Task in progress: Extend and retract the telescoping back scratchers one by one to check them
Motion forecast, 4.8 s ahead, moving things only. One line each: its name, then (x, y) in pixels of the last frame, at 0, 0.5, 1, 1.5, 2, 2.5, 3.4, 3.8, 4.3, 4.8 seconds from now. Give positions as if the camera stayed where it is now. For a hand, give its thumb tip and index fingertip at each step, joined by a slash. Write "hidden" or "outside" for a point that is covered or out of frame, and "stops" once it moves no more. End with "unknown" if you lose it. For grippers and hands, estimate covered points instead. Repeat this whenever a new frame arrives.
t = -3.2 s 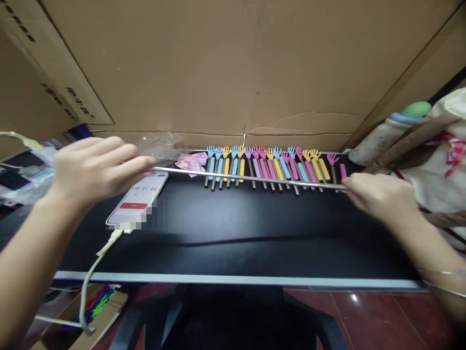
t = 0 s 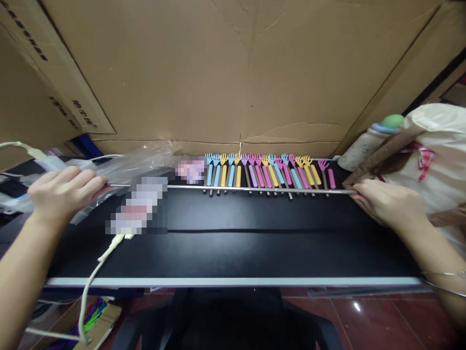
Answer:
purple telescoping back scratcher: (232, 189) (233, 180) (245, 200) (252, 203) (235, 189) (235, 192) (245, 200) (244, 185) (237, 186) (237, 188)
left hand: (109, 174)/(94, 183) (117, 172)/(106, 176) (212, 197)/(200, 202) (216, 203)/(202, 204) (112, 178)/(94, 185) (104, 182)/(95, 187) (228, 202)/(216, 201) (199, 184)/(185, 182) (113, 174)/(99, 181) (146, 178)/(146, 183)
right hand: (347, 192)/(356, 191) (345, 188)/(349, 188) (260, 200)/(269, 202) (276, 206)/(289, 206) (349, 195)/(375, 202) (357, 199)/(372, 201) (250, 201)/(262, 201) (284, 190)/(297, 192) (345, 194)/(366, 198) (311, 194)/(318, 196)

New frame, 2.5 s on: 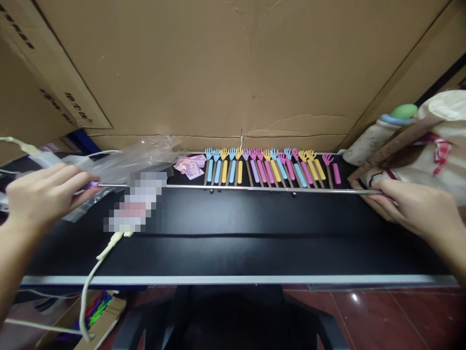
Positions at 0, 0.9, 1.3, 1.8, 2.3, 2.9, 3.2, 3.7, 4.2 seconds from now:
purple telescoping back scratcher: (237, 189) (247, 197) (246, 181) (239, 182) (239, 184) (249, 202) (250, 198) (253, 200) (250, 189)
left hand: (100, 179)/(91, 184) (229, 199)/(217, 198) (199, 180)/(185, 178) (110, 171)/(96, 177) (144, 174)/(144, 180) (222, 199)/(225, 201) (210, 194)/(202, 198) (221, 195)/(219, 201) (207, 185)/(199, 189)
right hand: (365, 195)/(380, 197) (253, 198)/(265, 197) (288, 186)/(302, 188) (351, 190)/(373, 193) (316, 190)/(323, 192) (261, 202)/(270, 205) (285, 200)/(296, 200) (273, 199)/(282, 201) (285, 190)/(297, 191)

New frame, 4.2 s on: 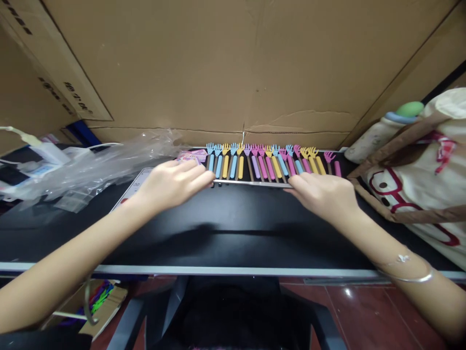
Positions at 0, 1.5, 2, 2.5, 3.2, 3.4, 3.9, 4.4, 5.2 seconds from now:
purple telescoping back scratcher: (252, 184) (243, 183) (236, 194) (237, 179) (262, 178) (261, 184) (255, 166) (241, 174) (252, 195)
left hand: (208, 179)/(201, 183) (96, 168)/(98, 164) unknown
right hand: (286, 185)/(298, 187) (365, 188)/(365, 188) (363, 188)/(362, 187) (362, 185)/(363, 187) (298, 178)/(292, 184) (279, 182)/(275, 188) (344, 175)/(351, 180) (360, 185)/(376, 192) (277, 188)/(286, 194)

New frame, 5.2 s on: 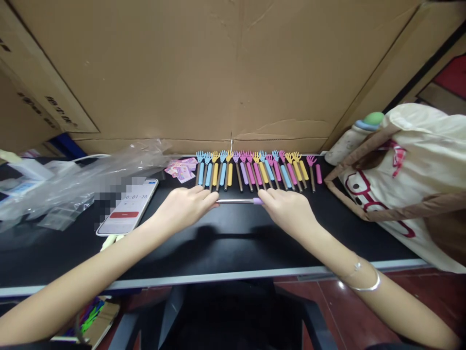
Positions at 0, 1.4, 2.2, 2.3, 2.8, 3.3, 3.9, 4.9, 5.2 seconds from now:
purple telescoping back scratcher: (239, 201) (218, 186) (242, 215) (240, 216) (278, 195) (263, 213) (250, 217) (250, 206) hidden
left hand: (213, 197)/(204, 201) (76, 183)/(84, 189) (213, 208)/(206, 212) (214, 209)/(208, 209) (164, 215)/(179, 202) (200, 244)/(212, 232) (212, 224)/(218, 205) (216, 212)/(217, 199) (206, 225)/(211, 205)
right hand: (261, 194)/(270, 198) (338, 191)/(345, 193) (263, 215)/(266, 217) (263, 220)/(263, 216) (300, 213)/(291, 205) (285, 224)/(275, 217) (273, 220)/(265, 211) (266, 204)/(261, 204) (310, 168)/(306, 162)

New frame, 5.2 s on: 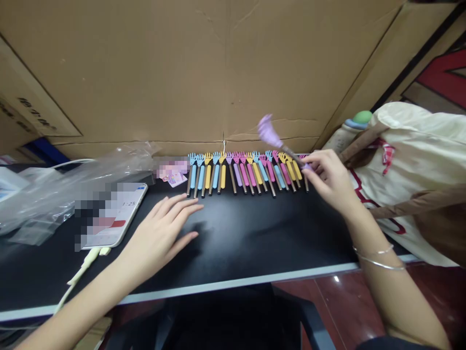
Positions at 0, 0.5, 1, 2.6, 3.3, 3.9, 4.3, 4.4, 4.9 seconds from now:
purple telescoping back scratcher: hidden (324, 160) (319, 176) (311, 176) stops
pink telescoping back scratcher: (305, 177) (305, 177) (305, 177) (313, 162) (224, 204) (208, 180) (220, 188) stops
pink handle sleeve: (311, 173) (311, 173) (311, 173) (316, 164) (236, 197) (266, 180) (261, 187) (261, 187) (259, 191)
left hand: (198, 231)/(203, 210) (194, 246)/(200, 221) (193, 245)/(200, 226) (190, 244)/(199, 228) (222, 202)/(224, 196) (194, 184)/(199, 181) (198, 189)/(202, 188) stops
right hand: (302, 168)/(298, 162) (322, 163)/(325, 155) (313, 175)/(316, 169) (310, 172)/(312, 162) (241, 202)/(235, 198) (269, 182)/(258, 175) (265, 189)/(255, 185) (265, 189)/(255, 185) (264, 192)/(254, 188)

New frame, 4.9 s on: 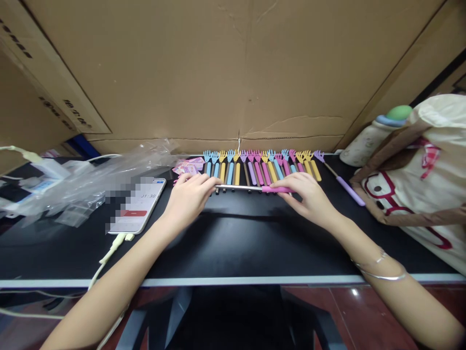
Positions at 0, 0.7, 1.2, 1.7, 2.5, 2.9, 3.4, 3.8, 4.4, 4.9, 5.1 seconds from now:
pink telescoping back scratcher: (239, 188) (243, 192) (245, 194) (246, 188) (247, 188) (248, 186) (247, 188) (245, 178) (245, 182) (248, 186) (245, 182)
pink handle sleeve: (279, 190) (281, 195) (285, 196) (288, 187) (288, 189) (291, 187) (287, 190) (284, 178) (282, 184) (284, 185) (281, 182)
left hand: (215, 186)/(218, 185) (218, 191)/(223, 189) (220, 192)/(225, 189) (218, 187)/(216, 189) (219, 188)/(215, 187) (215, 187)/(211, 187) (218, 186)/(213, 187) (207, 179)/(205, 179) (210, 181)/(209, 179) (217, 185)/(216, 185) (214, 183)/(212, 181)
right hand: (281, 192)/(271, 188) (280, 197)/(269, 194) (285, 198)/(280, 194) (292, 187)/(288, 190) (297, 182)/(293, 189) (294, 187)/(296, 187) (292, 183)/(295, 191) (306, 176)/(302, 177) (294, 185)/(290, 194) (298, 177)/(294, 185) (297, 181)/(295, 181)

